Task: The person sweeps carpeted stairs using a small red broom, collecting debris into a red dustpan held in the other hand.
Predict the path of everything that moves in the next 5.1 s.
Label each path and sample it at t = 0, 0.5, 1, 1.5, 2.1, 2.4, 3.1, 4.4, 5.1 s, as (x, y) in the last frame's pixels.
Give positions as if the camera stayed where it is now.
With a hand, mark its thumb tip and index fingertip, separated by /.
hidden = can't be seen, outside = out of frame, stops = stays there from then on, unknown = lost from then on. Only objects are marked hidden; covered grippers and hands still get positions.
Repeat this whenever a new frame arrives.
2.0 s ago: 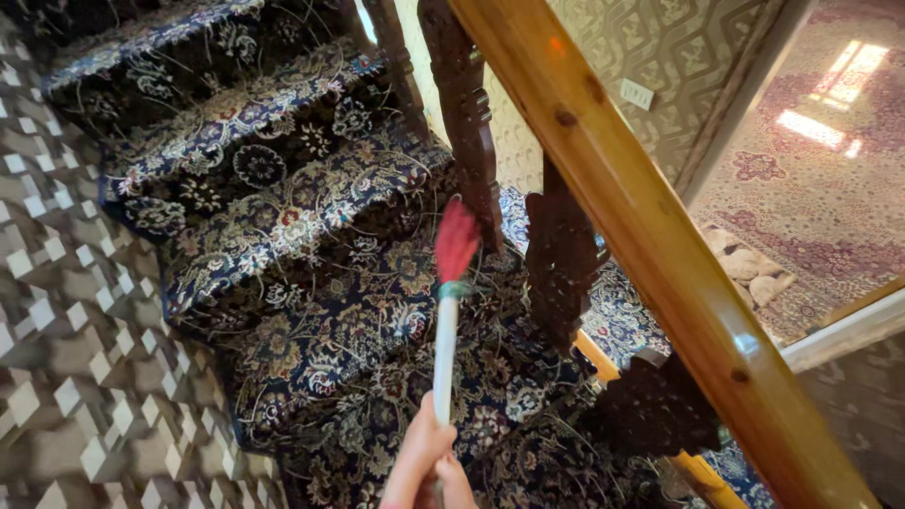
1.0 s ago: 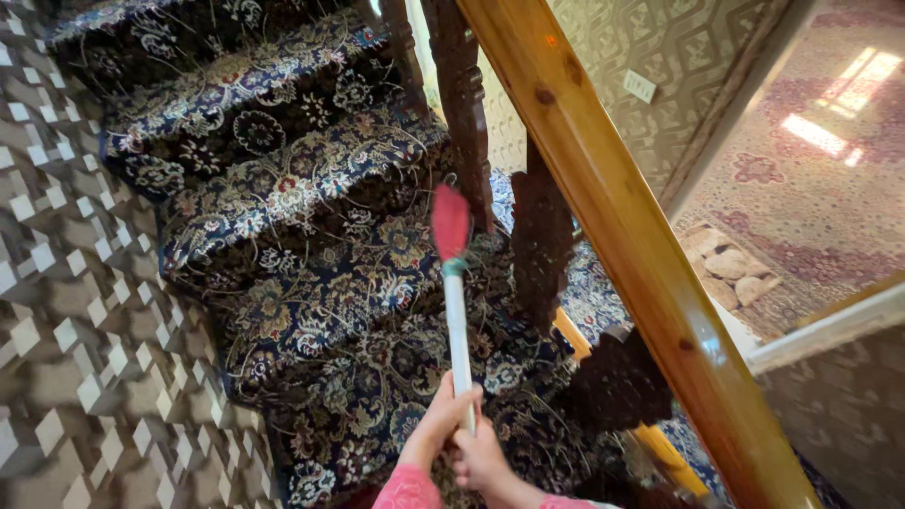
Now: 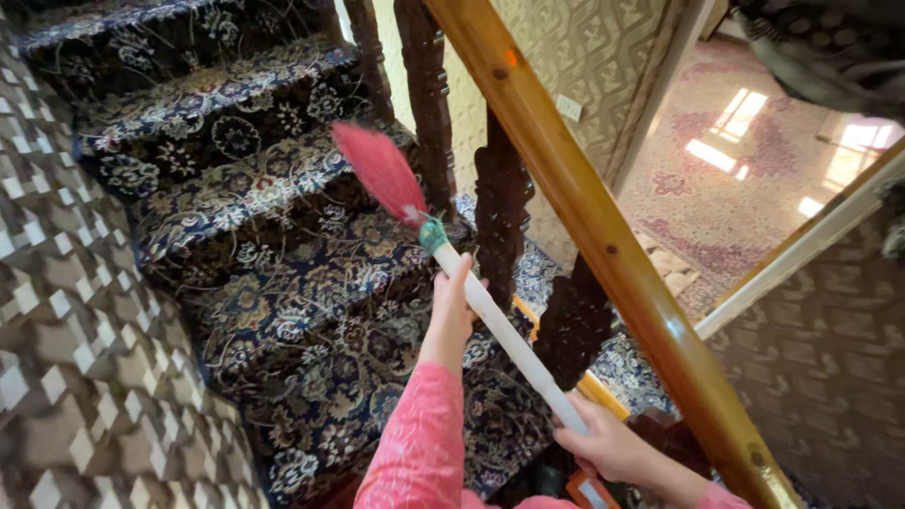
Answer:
small red broom with white handle: (458, 271) (689, 123) (633, 156) (600, 131) (621, 85) (645, 137) (587, 132) (603, 107) (594, 111)
left hand: (464, 263)/(462, 263) (680, 147)/(643, 134) (688, 164)/(643, 158) (685, 207)/(668, 203) (709, 219)/(681, 203) (708, 216)/(684, 201) (675, 157)/(647, 151) (586, 135)/(568, 128) (578, 144)/(569, 134)
right hand: (557, 438)/(555, 425) (704, 210)/(716, 188) (690, 216)/(689, 184) (640, 163)/(626, 136) (678, 90)/(650, 75) (671, 104)/(665, 109) (633, 112)/(631, 115) (652, 118)/(648, 116) (618, 124)/(620, 135)

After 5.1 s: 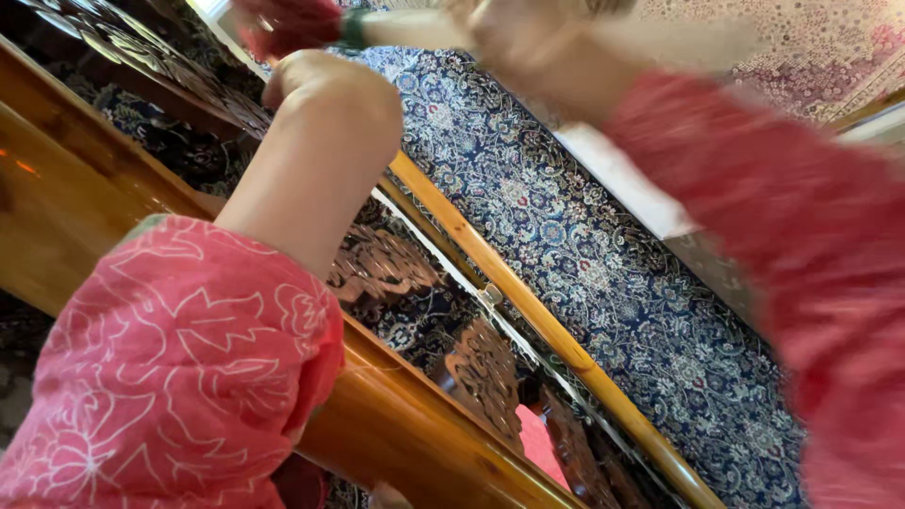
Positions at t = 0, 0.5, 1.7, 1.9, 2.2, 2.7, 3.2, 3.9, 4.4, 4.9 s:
small red broom with white handle: (413, 28) (565, 170) (576, 213) (518, 228) (608, 238) (620, 284) (616, 352) (632, 335) (625, 147) (48, 279)
left hand: (349, 145)/(348, 113) (435, 222)/(417, 177) (465, 229)/(441, 218) (460, 231)/(440, 218) (465, 233)/(448, 220) (473, 225)/(451, 216) (453, 216)/(445, 195) (463, 202)/(452, 176) (521, 195)/(529, 179) outside
right hand: (454, 53)/(474, 60) (648, 177)/(586, 139) (617, 218)/(593, 208) (569, 246)/(541, 223) (632, 226)/(631, 225) (646, 274)/(647, 272) (639, 349)/(642, 339) (645, 324)/(648, 317) (636, 320)/(651, 291) (250, 409)/(254, 355)

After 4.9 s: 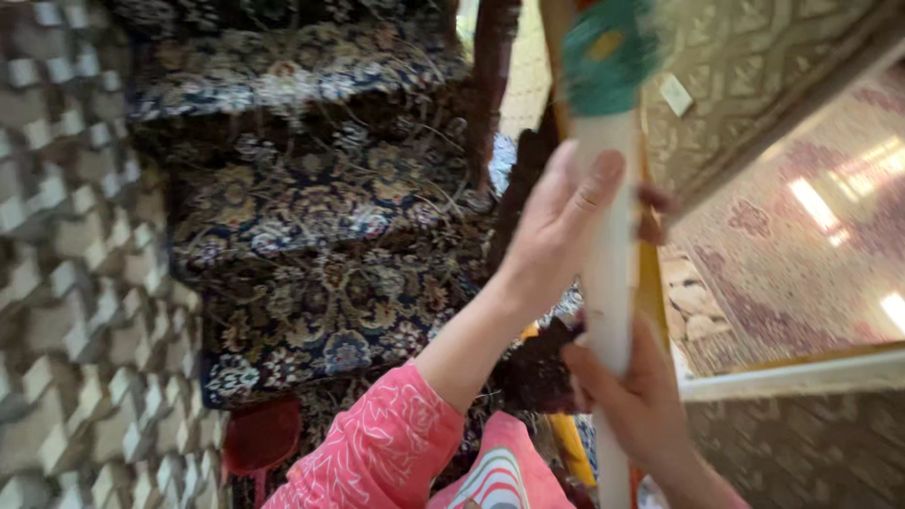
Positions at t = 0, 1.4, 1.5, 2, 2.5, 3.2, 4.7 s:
small red broom with white handle: (608, 198) (386, 254) (422, 244) (300, 305) (413, 240) (278, 251) (411, 266)
left hand: (599, 169)/(629, 165) (284, 313)/(296, 308) (275, 323)/(288, 317) (222, 352)/(235, 343) (208, 347)/(220, 339) (208, 357)/(220, 348) (220, 353)/(229, 344)
right hand: (570, 353)/(583, 315) (419, 328)/(427, 286) (436, 315)/(446, 277) (358, 357)/(346, 314) (391, 279)/(403, 265) (357, 282)/(326, 253) (434, 334)/(444, 294)

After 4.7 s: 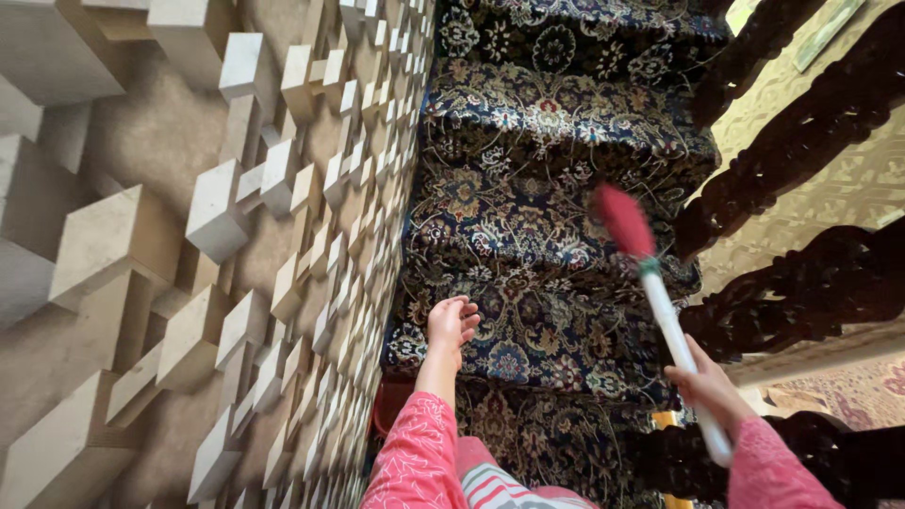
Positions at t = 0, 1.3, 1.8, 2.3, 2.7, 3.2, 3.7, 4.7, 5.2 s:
small red broom with white handle: (658, 297) (511, 269) (483, 333) (642, 318) (481, 303) (634, 307) (418, 286) (502, 285) (562, 318)
left hand: (457, 303)/(464, 300) (399, 329)/(406, 324) (411, 314)/(419, 309) (442, 314)/(451, 310) (439, 323)/(447, 318) (441, 314)/(448, 310) (397, 327)/(404, 320) (431, 314)/(439, 309) (431, 324)/(440, 321)
right hand: (665, 371)/(680, 338) (501, 317)/(509, 300) (561, 403)/(536, 351) (618, 373)/(620, 373) (511, 394)/(511, 361) (614, 371)/(618, 366) (470, 365)/(466, 329) (580, 394)/(574, 344) (556, 399)/(573, 364)

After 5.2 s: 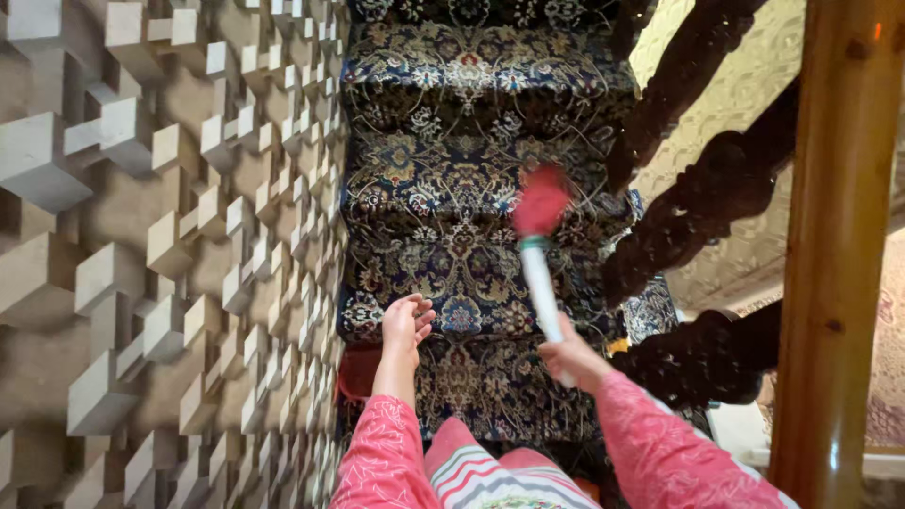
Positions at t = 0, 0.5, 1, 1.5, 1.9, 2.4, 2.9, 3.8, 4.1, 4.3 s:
small red broom with white handle: (537, 271) (540, 243) (475, 312) (602, 353) (515, 330) (540, 282) (617, 303) (512, 341) (548, 325) (577, 348)
left hand: (410, 303)/(418, 297) (419, 311)/(426, 305) (421, 313)/(428, 307) (427, 323)/(435, 316) (430, 318)/(438, 312) (427, 324)/(435, 318) (433, 320)/(441, 314) (422, 332)/(429, 325) (444, 323)/(453, 319) (439, 328)/(447, 324)
right hand: (543, 351)/(555, 314) (591, 352)/(595, 311) (540, 404)/(535, 363) (598, 416)/(600, 398) (563, 427)/(567, 389) (559, 352)/(558, 327) (660, 349)/(652, 351) (538, 407)/(537, 382) (604, 419)/(603, 386) (582, 397)/(579, 384)

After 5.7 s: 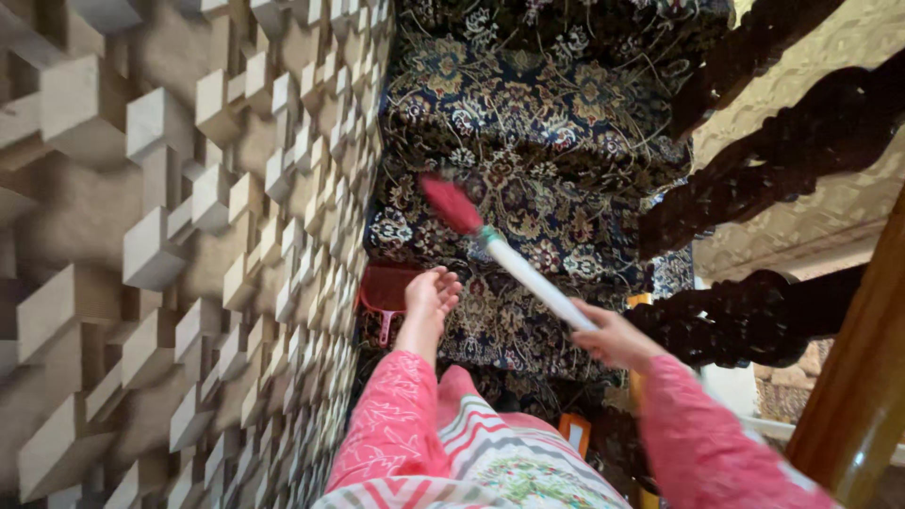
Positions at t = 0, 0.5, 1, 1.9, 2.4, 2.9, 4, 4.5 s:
small red broom with white handle: (511, 260) (474, 256) (466, 255) (489, 240) (472, 271) (453, 253) (493, 212) (471, 289)
left hand: (434, 272)/(442, 270) (401, 279)/(411, 274) (397, 279)/(405, 272) (413, 273)/(421, 267) (410, 274)/(418, 269) (397, 280)/(404, 273) (405, 275)/(413, 268) (415, 272)/(423, 267)
right hand: (575, 339)/(572, 298) (564, 310)/(549, 278) (557, 278)/(539, 258) (602, 280)/(580, 251) (583, 292)/(556, 268) (518, 282)/(504, 263) (578, 256)/(563, 232) (586, 329)/(563, 298)

